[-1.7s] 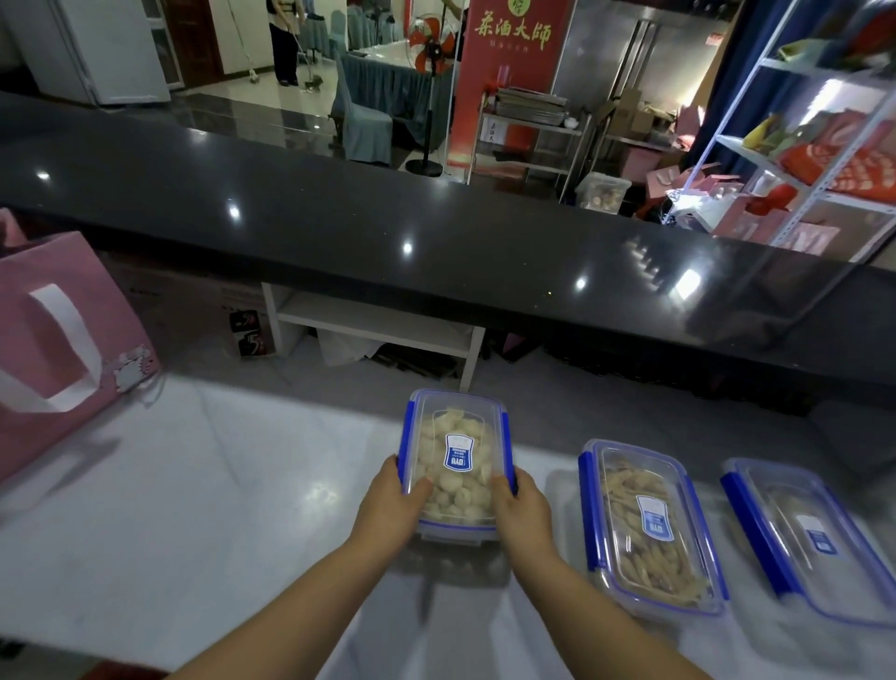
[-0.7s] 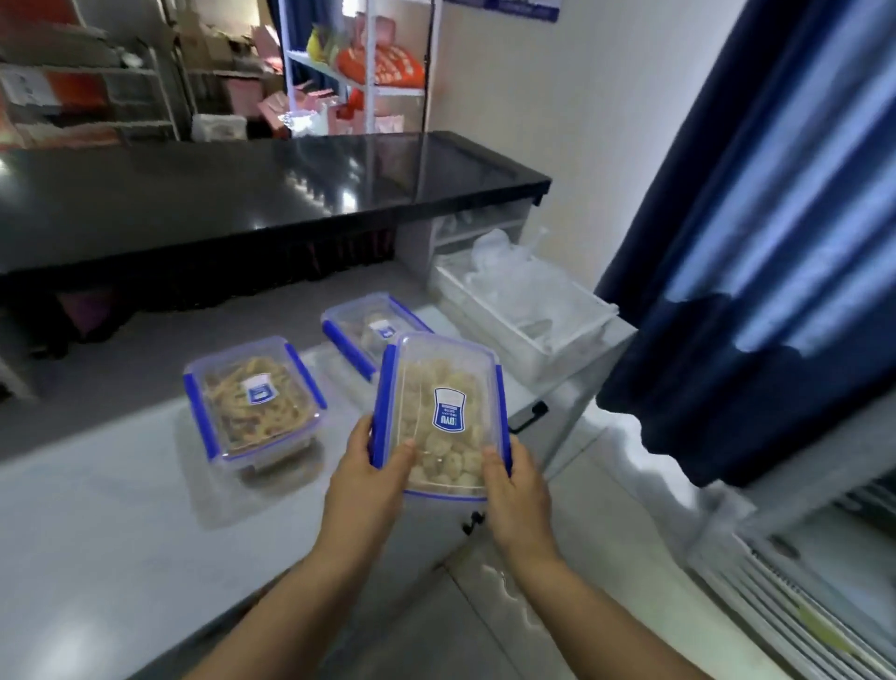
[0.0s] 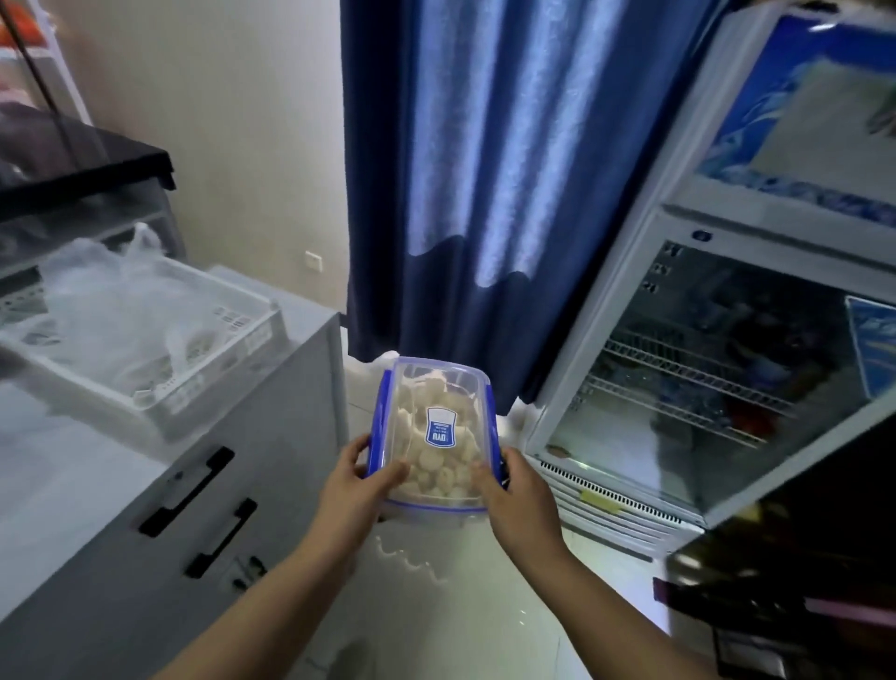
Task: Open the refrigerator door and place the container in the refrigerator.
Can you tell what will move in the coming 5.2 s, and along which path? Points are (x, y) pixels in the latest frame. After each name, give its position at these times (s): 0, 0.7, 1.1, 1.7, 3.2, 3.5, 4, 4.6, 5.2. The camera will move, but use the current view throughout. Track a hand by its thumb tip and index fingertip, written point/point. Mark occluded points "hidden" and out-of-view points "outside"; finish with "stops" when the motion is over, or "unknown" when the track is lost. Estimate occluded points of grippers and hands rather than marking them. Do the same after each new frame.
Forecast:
clear blue-clip container of pale round food: (437, 436) (532, 319) (553, 306) (556, 317) (697, 423) (661, 373) (644, 340) (638, 323) (639, 328)
glass refrigerator door: (707, 386) (707, 386) (713, 369) (720, 375) outside stops
left hand: (408, 466)/(384, 435) (515, 301)/(508, 289) (552, 288)/(539, 279) (556, 302)/(544, 292) (690, 397)/(681, 385) (664, 354)/(661, 346) (651, 331)/(642, 322) (621, 340)/(636, 331) (604, 362)/(612, 350)
right hand: (475, 459)/(477, 463) (587, 277)/(592, 289) (633, 243)/(634, 241) (647, 281)/(644, 273) (708, 463)/(733, 438) (691, 405)/(688, 381) (673, 367)/(668, 345) (679, 368)/(672, 353) (680, 404)/(675, 388)

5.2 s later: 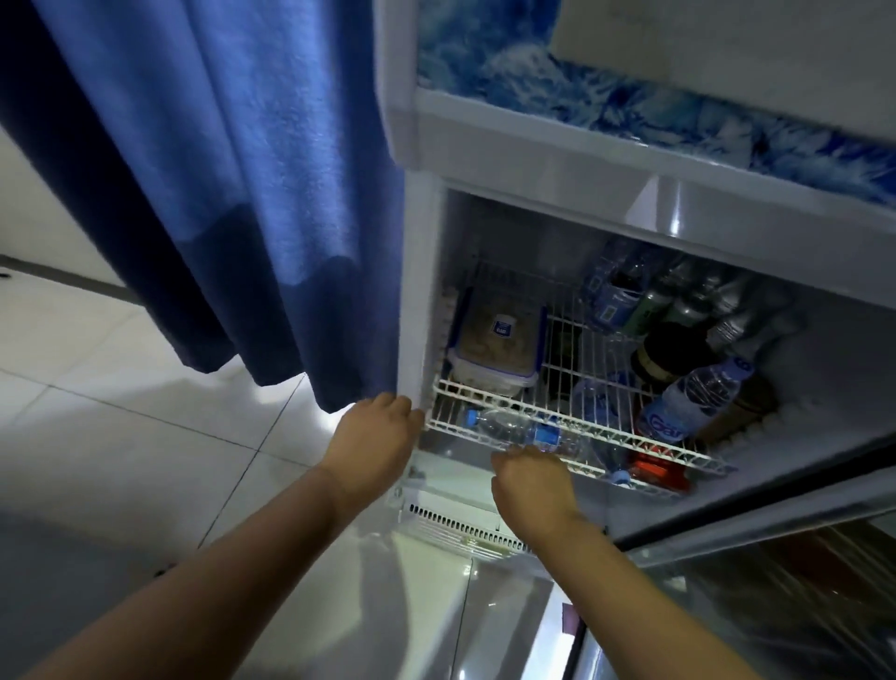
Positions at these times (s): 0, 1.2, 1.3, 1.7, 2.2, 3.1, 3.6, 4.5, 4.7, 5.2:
clear blue-clip container of yellow-brown strips: hidden hidden hidden hidden hidden hidden hidden (388, 453) (466, 387) (515, 332)

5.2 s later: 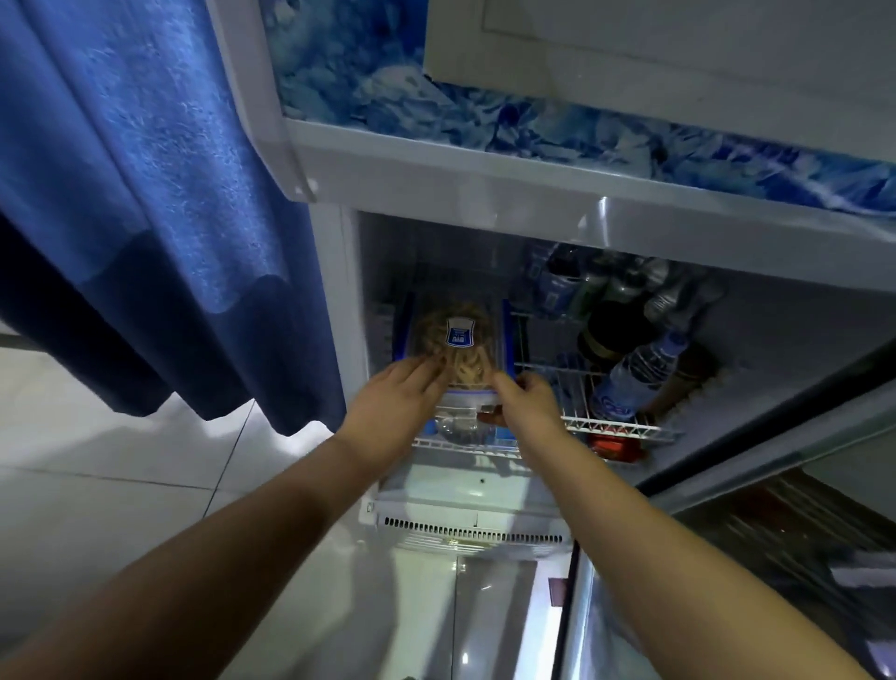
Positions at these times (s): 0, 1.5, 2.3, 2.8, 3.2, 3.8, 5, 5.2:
clear blue-clip container of yellow-brown strips: (458, 345) (454, 319) stops
clear blue-clip container with a few brown pieces: hidden hidden hidden hidden hidden hidden (307, 622) (466, 526)
left hand: (408, 431)/(436, 378) (211, 584)/(229, 556) unknown
right hand: (488, 373)/(497, 378) (441, 495)/(436, 483) unknown

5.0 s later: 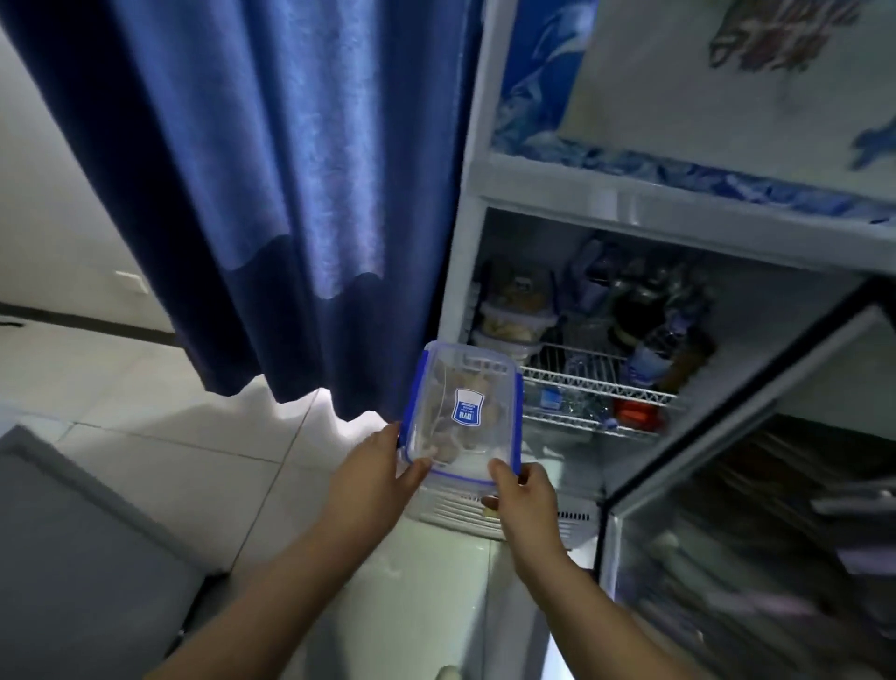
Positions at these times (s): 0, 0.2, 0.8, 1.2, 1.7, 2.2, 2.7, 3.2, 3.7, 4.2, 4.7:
clear blue-clip container with a few brown pieces: (466, 414) (544, 396) (598, 352) (595, 326) (593, 322) (579, 333) (579, 333) (579, 333) hidden hidden hidden
glass refrigerator door: (770, 519) (770, 519) (770, 519) (770, 519) (770, 519) (770, 519) (801, 640) (609, 521) (561, 409) (606, 342) (611, 324)
left hand: (429, 455)/(418, 430) (511, 427)/(501, 405) (550, 419)/(583, 387) (556, 371)/(579, 357) (563, 365)/(586, 346) (558, 385)/(567, 374) (539, 462)/(549, 448) (514, 427)/(501, 426) (465, 325)/(470, 288) (460, 222)/(468, 209) (455, 211)/(466, 202)
right hand: (493, 460)/(497, 470) (561, 444)/(567, 452) (618, 384)/(624, 396) (624, 396)/(624, 392) (640, 450)/(642, 438) (890, 493)/outside outside (690, 477)/(691, 484) (525, 292)/(541, 255) (540, 263)/(541, 233) (521, 257)/(515, 245)

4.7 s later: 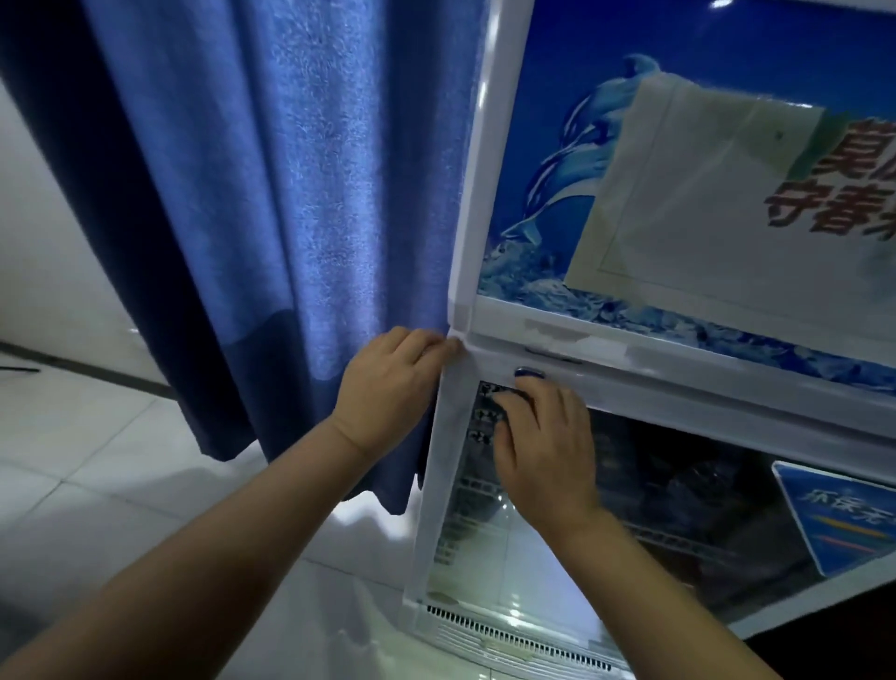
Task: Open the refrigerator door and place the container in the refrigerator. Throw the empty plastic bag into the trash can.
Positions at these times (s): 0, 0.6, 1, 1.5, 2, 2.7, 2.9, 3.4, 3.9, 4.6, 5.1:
glass refrigerator door: (630, 526) (411, 453) hidden hidden hidden hidden hidden hidden hidden hidden hidden
left hand: (433, 349)/(447, 338) outside outside outside outside outside outside outside outside unknown
right hand: (512, 412)/(505, 396) (61, 499)/(69, 506) outside outside outside outside outside outside outside unknown

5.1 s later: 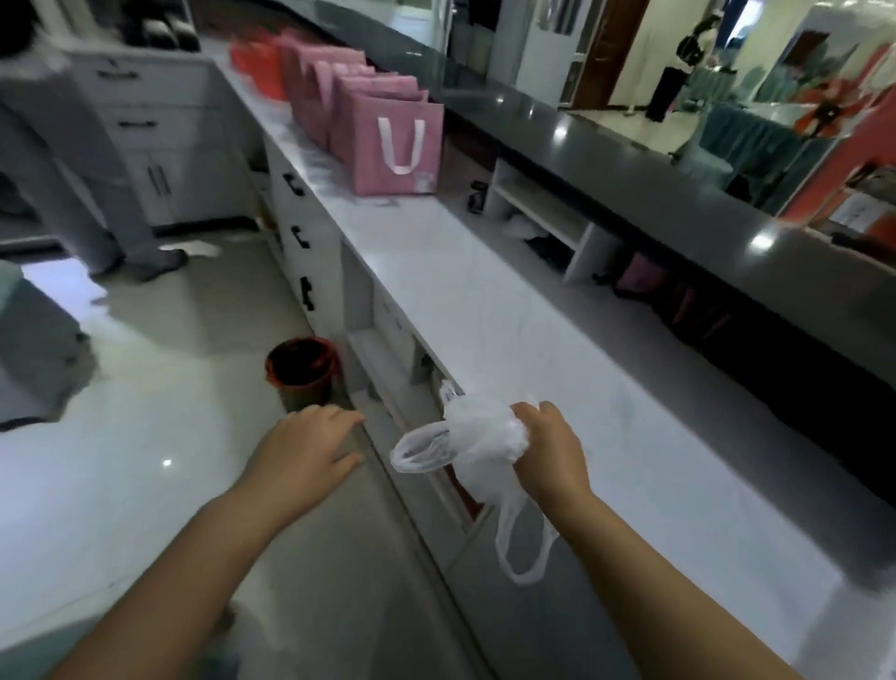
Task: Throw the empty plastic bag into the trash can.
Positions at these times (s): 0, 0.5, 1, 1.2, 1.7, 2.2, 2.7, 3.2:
translucent white plastic bag: (479, 446) (355, 347) (285, 277) (278, 277) (265, 285) (284, 334) (287, 371) (286, 372)
left hand: (362, 450)/(367, 409) (253, 360)/(257, 340) (206, 281)/(204, 270) (198, 266)/(200, 257) (205, 272)/(212, 271) (253, 351)/(258, 343) (249, 376)/(254, 371) (253, 365)/(256, 368)
right hand: (502, 432)/(501, 420) (373, 329)/(370, 327) (299, 250)/(297, 256) (290, 255)/(291, 266) (277, 266)/(279, 283) (291, 325)/(299, 326) (297, 360)/(298, 357) (292, 373)/(292, 363)

